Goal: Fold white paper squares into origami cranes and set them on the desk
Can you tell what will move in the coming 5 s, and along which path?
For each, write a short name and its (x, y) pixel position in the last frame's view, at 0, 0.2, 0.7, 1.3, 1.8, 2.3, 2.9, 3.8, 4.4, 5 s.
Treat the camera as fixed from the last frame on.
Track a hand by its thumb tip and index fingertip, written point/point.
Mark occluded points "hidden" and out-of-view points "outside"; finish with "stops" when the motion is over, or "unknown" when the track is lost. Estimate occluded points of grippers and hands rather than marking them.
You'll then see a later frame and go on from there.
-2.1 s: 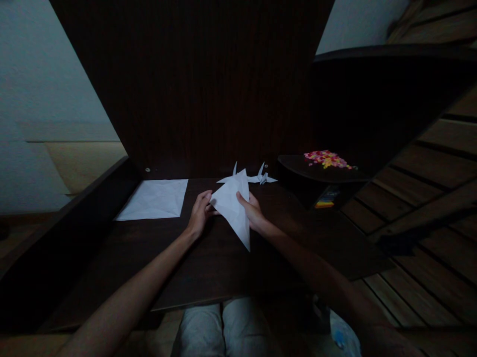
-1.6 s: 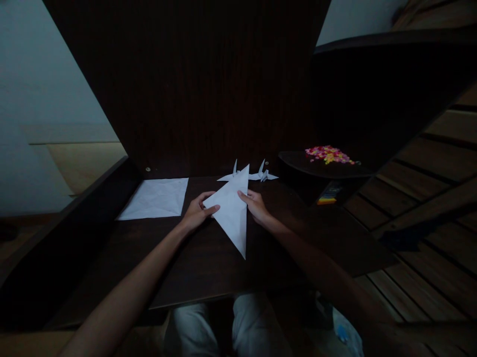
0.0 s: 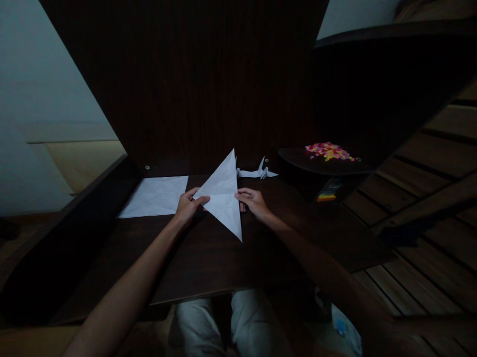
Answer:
creased white paper square: (223, 194) (224, 196) (220, 188) (228, 201) (226, 207) (226, 214) (225, 197) (225, 197) (227, 199) (224, 212)
left hand: (211, 198)/(208, 194) (211, 198)/(209, 194) (205, 194)/(205, 189) (211, 200)/(211, 199) (216, 207)/(215, 203) (222, 217)/(223, 215) (223, 201)/(223, 197) (226, 206)/(224, 198) (220, 200)/(220, 201) (211, 195)/(217, 203)
right hand: (235, 196)/(235, 196) (236, 196)/(237, 197) (233, 202)/(231, 197) (237, 199)/(235, 196) (236, 200)/(234, 202) (234, 211)/(234, 209) (231, 198)/(234, 204) (230, 200)/(230, 197) (231, 201)/(229, 200) (235, 206)/(222, 206)

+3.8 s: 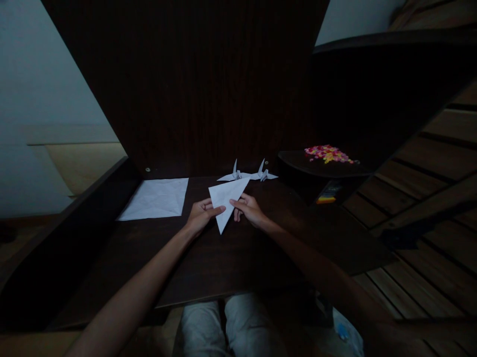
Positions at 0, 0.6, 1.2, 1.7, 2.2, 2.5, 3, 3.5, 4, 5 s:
creased white paper square: (226, 199) (227, 201) (225, 214) (224, 211) (225, 205) (224, 202) (225, 196) (229, 200) stops
left hand: (227, 208)/(224, 200) (220, 202)/(221, 203) (212, 197)/(217, 205) (219, 198)/(220, 203) (221, 201)/(220, 203) (220, 201)/(217, 206) (219, 200)/(217, 203) (228, 208)/(227, 213) (229, 210)/(227, 216) (228, 212)/(223, 198)
right hand: (231, 202)/(231, 200) (231, 203)/(229, 202) (235, 208)/(223, 208) (227, 209)/(225, 195) (228, 206)/(226, 207) (224, 217)/(223, 211) (235, 197)/(235, 201) (228, 204)/(233, 214) (243, 188)/(241, 204) (241, 189)/(238, 203)

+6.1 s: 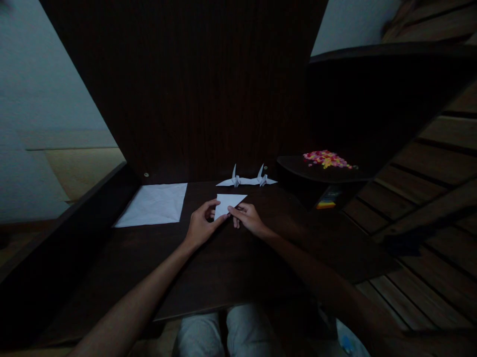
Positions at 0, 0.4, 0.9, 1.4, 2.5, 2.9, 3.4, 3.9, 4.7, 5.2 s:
creased white paper square: (227, 203) (230, 202) (230, 199) (217, 198) (230, 203) (229, 223) (220, 204) (220, 206) (226, 219) (228, 219)
left hand: (226, 216)/(220, 204) (226, 217)/(223, 205) (222, 209)/(220, 202) (217, 205)/(216, 206) (205, 197)/(195, 206) (226, 215)/(218, 198) (208, 204)/(206, 194) (198, 201)/(203, 199) (208, 208)/(211, 199) (202, 199)/(210, 198)
right hand: (228, 209)/(230, 215) (228, 212)/(229, 213) (230, 206)/(232, 211) (234, 201)/(236, 209) (234, 205)/(242, 209) (228, 218)/(235, 222) (236, 206)/(238, 204) (261, 187)/(247, 195) (251, 195)/(249, 182) (247, 196)/(248, 197)

